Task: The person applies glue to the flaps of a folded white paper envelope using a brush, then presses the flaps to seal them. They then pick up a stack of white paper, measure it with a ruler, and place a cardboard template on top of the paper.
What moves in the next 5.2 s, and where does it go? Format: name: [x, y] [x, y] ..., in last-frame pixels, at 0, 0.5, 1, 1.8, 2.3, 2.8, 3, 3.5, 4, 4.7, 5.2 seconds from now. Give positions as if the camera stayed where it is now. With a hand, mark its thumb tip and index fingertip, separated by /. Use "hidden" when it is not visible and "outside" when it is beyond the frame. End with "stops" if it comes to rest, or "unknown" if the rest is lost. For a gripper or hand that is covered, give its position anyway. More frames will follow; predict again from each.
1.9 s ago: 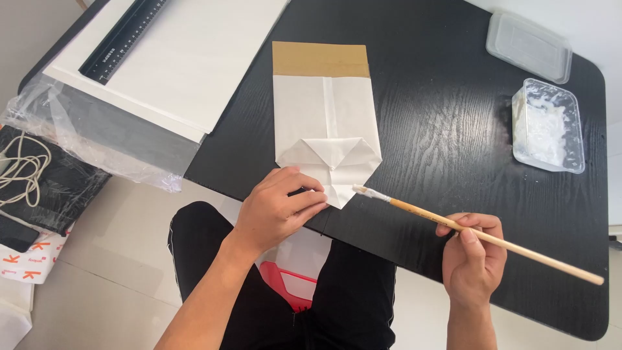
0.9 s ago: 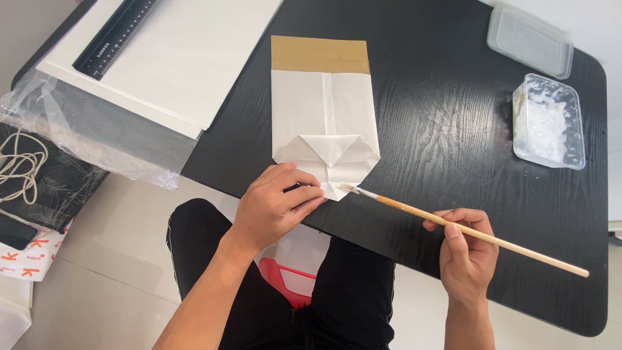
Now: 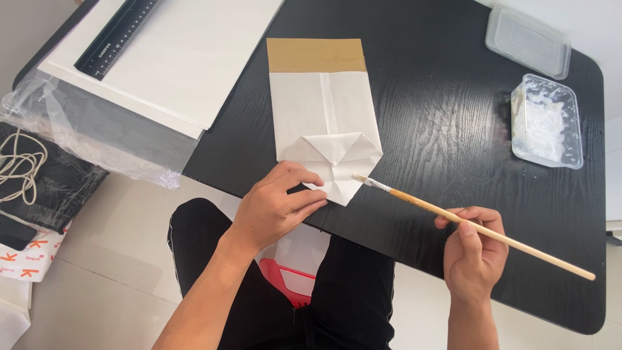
long wooden glue brush: [474, 227] [460, 239] [453, 236] [469, 249] [488, 228] [468, 249] [465, 254] [473, 236] [487, 211] [482, 231] [485, 249]
left hand: [324, 198]/[322, 199] [320, 192]/[316, 181] [320, 188]/[315, 176] [318, 187]/[315, 177] [320, 192]/[314, 186] [326, 189]/[317, 174] [327, 191]/[317, 170] [322, 191]/[317, 170] [326, 189]/[317, 169] stops
right hand: [466, 221]/[462, 217] [426, 226]/[424, 221] [405, 222]/[408, 219] [422, 234]/[425, 232] [489, 226]/[486, 220] [417, 232]/[417, 230] [412, 234]/[411, 232] [463, 232]/[459, 226] [481, 202]/[465, 205] [455, 222]/[449, 216] [455, 240]/[445, 235]

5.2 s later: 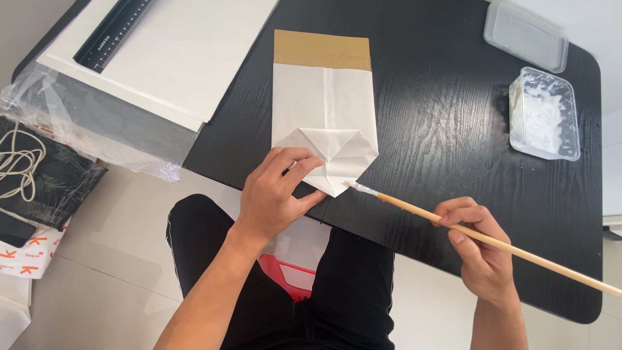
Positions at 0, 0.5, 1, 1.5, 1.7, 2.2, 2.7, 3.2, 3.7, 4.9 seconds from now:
long wooden glue brush: [484, 238] [494, 225] [588, 191] outside outside [618, 140] [548, 190] [529, 211] [485, 223] [476, 228]
left hand: [327, 182]/[319, 162] [325, 189]/[328, 171] [326, 191]/[329, 170] [328, 192]/[331, 173] [330, 191]/[330, 178] [326, 191]/[328, 179] stops
right hand: [454, 231]/[444, 226] [464, 219]/[469, 210] [596, 189]/[602, 191] outside outside outside [546, 187]/[544, 185] [515, 206]/[513, 203] [473, 218]/[468, 214] [449, 217]/[445, 214]

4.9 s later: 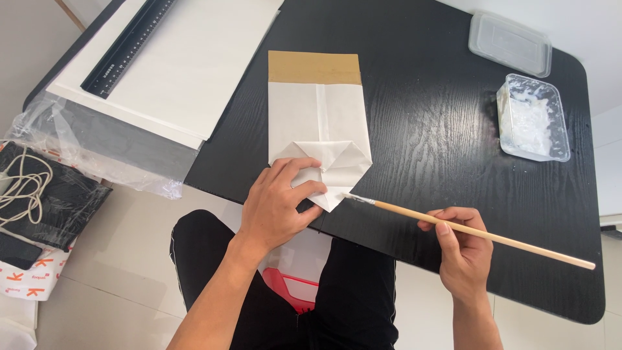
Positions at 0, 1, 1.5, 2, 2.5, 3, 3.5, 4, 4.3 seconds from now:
long wooden glue brush: [469, 230] [474, 237] [471, 241] [488, 221] [477, 198] [475, 194] [471, 200] stops
right hand: [442, 221]/[439, 218] [444, 223]/[443, 221] [443, 233]/[442, 227] [465, 211]/[457, 205] [444, 198]/[441, 194] [426, 192]/[426, 190] [423, 198]/[422, 197] [425, 203]/[419, 201] [427, 200]/[423, 195]

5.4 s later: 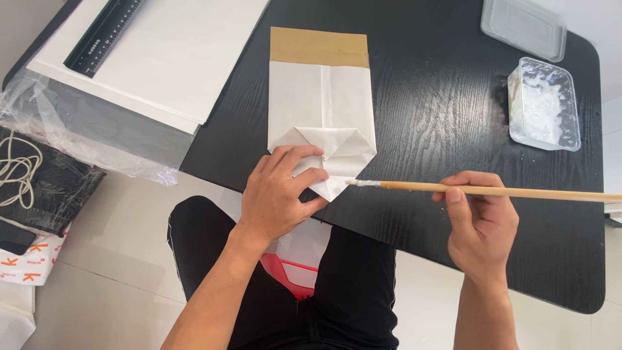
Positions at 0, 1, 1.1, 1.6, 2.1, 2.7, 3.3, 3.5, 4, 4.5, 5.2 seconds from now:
long wooden glue brush: [488, 191] [485, 207] [485, 213] [480, 218] [477, 217] [482, 210] [483, 212] [488, 210] [479, 206] [484, 201] [484, 214]
right hand: [453, 187]/[449, 183] [434, 193]/[433, 188] [432, 197]/[431, 194] [428, 205]/[424, 202] [436, 207]/[430, 205] [436, 202]/[431, 198] [435, 199]/[432, 194] [443, 197]/[440, 192] [435, 199]/[429, 196] [447, 194]/[441, 192] [435, 201]/[432, 197]

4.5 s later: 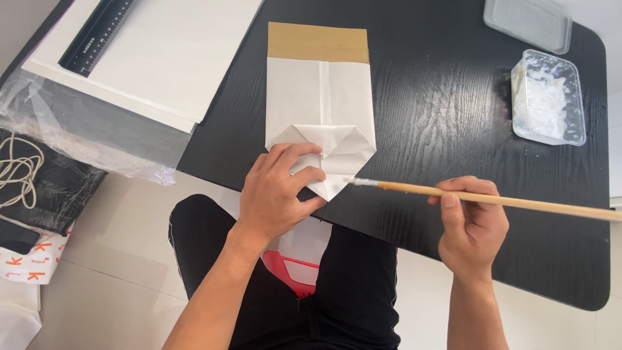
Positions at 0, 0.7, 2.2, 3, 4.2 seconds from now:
long wooden glue brush: [486, 198] [485, 212] [511, 155] [425, 77] [436, 84]
left hand: [329, 193]/[325, 179] [329, 194]/[323, 179] [315, 187]/[316, 149] [312, 178]/[310, 131] [314, 180]/[312, 138]
right hand: [448, 192]/[442, 189] [436, 199]/[433, 195] [467, 149]/[459, 145] [379, 103]/[374, 105] [381, 111]/[373, 122]

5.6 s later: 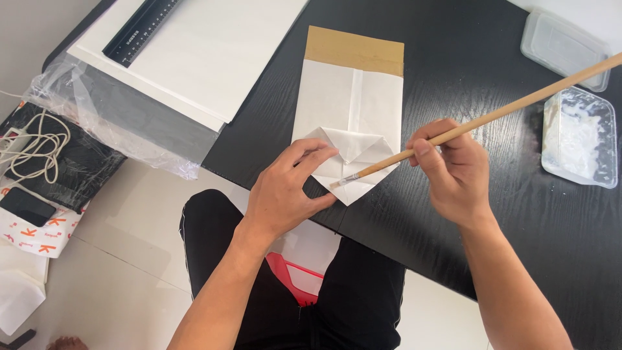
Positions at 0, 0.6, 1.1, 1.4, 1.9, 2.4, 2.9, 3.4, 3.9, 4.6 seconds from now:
long wooden glue brush: [478, 122] [484, 140] [497, 146] [504, 171] [505, 194] [492, 197] [492, 205] [482, 185] [485, 180] [498, 159]
left hand: [334, 195]/[337, 152] [344, 199]/[336, 151] [341, 195]/[332, 151] [342, 195]/[332, 152] [339, 195]/[332, 153] [343, 194]/[332, 154] [348, 195]/[333, 153] [345, 198]/[333, 154] [349, 194]/[334, 155] [346, 192]/[334, 155]
right hand: [418, 137]/[407, 148] [430, 149]/[420, 161] [466, 142]/[458, 152] [446, 166]/[447, 173] [432, 180]/[433, 191] [410, 187]/[413, 198] [424, 198]/[422, 203] [410, 183]/[401, 185] [408, 181]/[399, 187] [433, 167]/[427, 176]

